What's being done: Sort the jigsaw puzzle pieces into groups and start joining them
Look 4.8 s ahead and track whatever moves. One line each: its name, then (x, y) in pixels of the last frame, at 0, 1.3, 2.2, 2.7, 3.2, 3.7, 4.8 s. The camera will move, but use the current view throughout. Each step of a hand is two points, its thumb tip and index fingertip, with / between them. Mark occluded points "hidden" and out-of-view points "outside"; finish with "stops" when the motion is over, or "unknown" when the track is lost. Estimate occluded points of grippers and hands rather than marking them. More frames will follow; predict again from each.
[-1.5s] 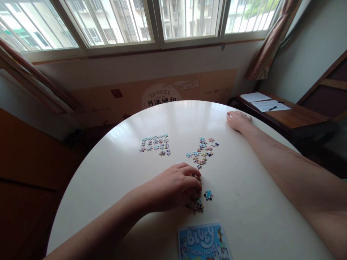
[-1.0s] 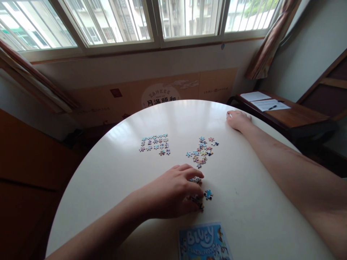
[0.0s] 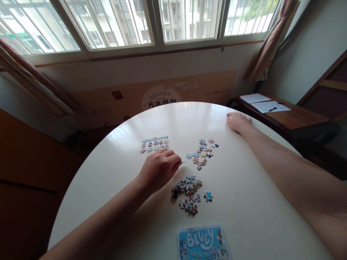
light blue and white puzzle piece: (181, 162) (190, 153) stops
left hand: (181, 161)/(179, 165) (193, 176)/(200, 168) (185, 180)/(196, 188) (197, 187)/(204, 189) (195, 186)/(202, 190) (195, 186)/(199, 189) (196, 188)/(194, 183)

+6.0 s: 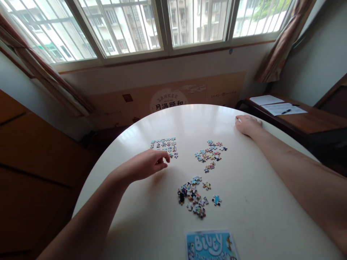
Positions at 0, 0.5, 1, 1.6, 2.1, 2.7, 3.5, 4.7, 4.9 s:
pale blue puzzle piece: (197, 179) (197, 179) (197, 179) (197, 179) (197, 179) (197, 179) (199, 175) (201, 173) (203, 168)
left hand: (166, 165)/(168, 164) (156, 160)/(160, 160) (159, 159)/(163, 159) (161, 158)/(165, 158) (174, 162)/(176, 163) (191, 181)/(198, 179) (191, 171)/(191, 172) (187, 177)/(200, 181) (189, 174)/(203, 175)

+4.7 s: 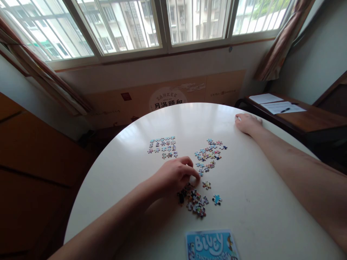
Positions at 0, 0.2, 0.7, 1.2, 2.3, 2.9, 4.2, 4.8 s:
turquoise puzzle piece: (217, 199) (217, 199) (217, 199) (221, 195) (214, 171) (214, 171) (214, 171) hidden
yellow-green puzzle piece: (207, 185) (207, 185) (209, 173) (208, 172) (208, 172) (208, 172) (208, 172) hidden
brown multicolored puzzle piece: hidden hidden hidden hidden (194, 169) (193, 169) (147, 161) (148, 159)
left hand: (187, 176)/(200, 180) (189, 174)/(202, 174) (191, 178)/(209, 177) (200, 191)/(217, 193) (181, 168)/(194, 167) (181, 170)/(192, 168) (147, 163)/(146, 162) (152, 155)/(143, 159)
right hand: (237, 118)/(235, 116) (237, 118)/(235, 116) (237, 118)/(235, 116) (237, 118)/(235, 116) (236, 118)/(235, 117) (240, 120)/(237, 117) (232, 152)/(225, 155) (217, 175)/(206, 181)

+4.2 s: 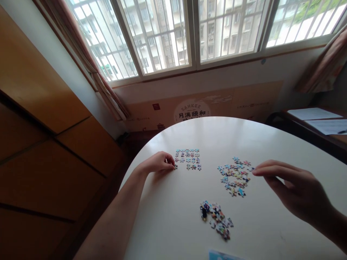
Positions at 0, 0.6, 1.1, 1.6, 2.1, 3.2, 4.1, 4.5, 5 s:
pastel puzzle piece: hidden hidden (217, 206) (223, 201) (221, 191) (223, 186) (223, 186) hidden hidden
dark patterned puzzle piece: hidden hidden hidden hidden hidden (201, 208) (199, 207) (193, 194) (176, 156)
white, navy and orange puzzle piece: hidden hidden hidden hidden hidden (216, 204) (223, 205) stops
left hand: (175, 169)/(173, 167) (180, 162)/(172, 165) (206, 202)/(210, 200) (204, 202)/(209, 204) (204, 202)/(211, 206) (204, 202)/(207, 203) (196, 211)/(194, 209) (189, 199)/(185, 194) (179, 157)/(177, 156)
right hand: (264, 176)/(256, 178) (246, 196)/(233, 199) (237, 209)/(219, 211) (242, 199)/(228, 204) (239, 199)/(225, 197) (242, 210)/(219, 209) (231, 205)/(225, 204) (235, 201)/(223, 202) (238, 196)/(226, 199)

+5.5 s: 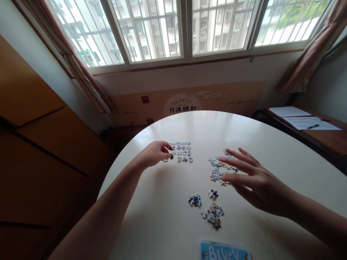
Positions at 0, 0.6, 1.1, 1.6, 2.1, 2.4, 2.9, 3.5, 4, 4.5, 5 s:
left hand: (172, 156)/(172, 153) (171, 159)/(171, 159) (168, 154)/(168, 154) (169, 156)/(171, 155) (168, 154)/(168, 155) (171, 160)/(170, 161) (161, 153)/(162, 154) (165, 158)/(158, 162) (174, 156)/(164, 161) (178, 154)/(167, 160) (211, 196)/(214, 195)
right hand: (234, 179)/(223, 182) (234, 181)/(223, 184) (234, 182)/(223, 184) (234, 182)/(222, 184) (233, 182)/(223, 185) (234, 182)/(223, 185) (234, 182)/(222, 184) (236, 182)/(222, 186) (236, 183)/(222, 187) (228, 194)/(214, 195) (233, 193)/(217, 197)

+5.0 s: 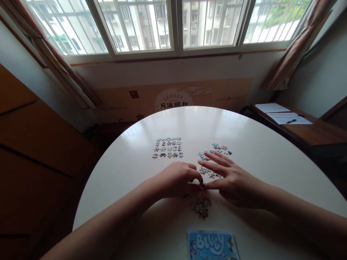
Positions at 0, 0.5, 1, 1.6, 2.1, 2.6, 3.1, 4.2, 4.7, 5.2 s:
white, navy and orange puzzle piece: (202, 186) (183, 176) (179, 174) (180, 165) (181, 162) stops
royal blue puzzle piece: (203, 187) (202, 184) (202, 183) (201, 183) (201, 183) (196, 180) (172, 173) (173, 162) stops
left hand: (199, 189)/(202, 188) (183, 178)/(179, 178) (174, 171)/(177, 171) (176, 167)/(178, 166) (177, 163)/(179, 164) (190, 178)/(196, 177) (167, 174)/(173, 176) (170, 163)/(174, 165) stops
right hand: (220, 185)/(205, 190) (220, 187)/(205, 190) (223, 179)/(206, 183) (219, 183)/(203, 188) (218, 186)/(203, 188) (224, 174)/(203, 170) (225, 172)/(209, 174) (224, 174)/(210, 177) stops

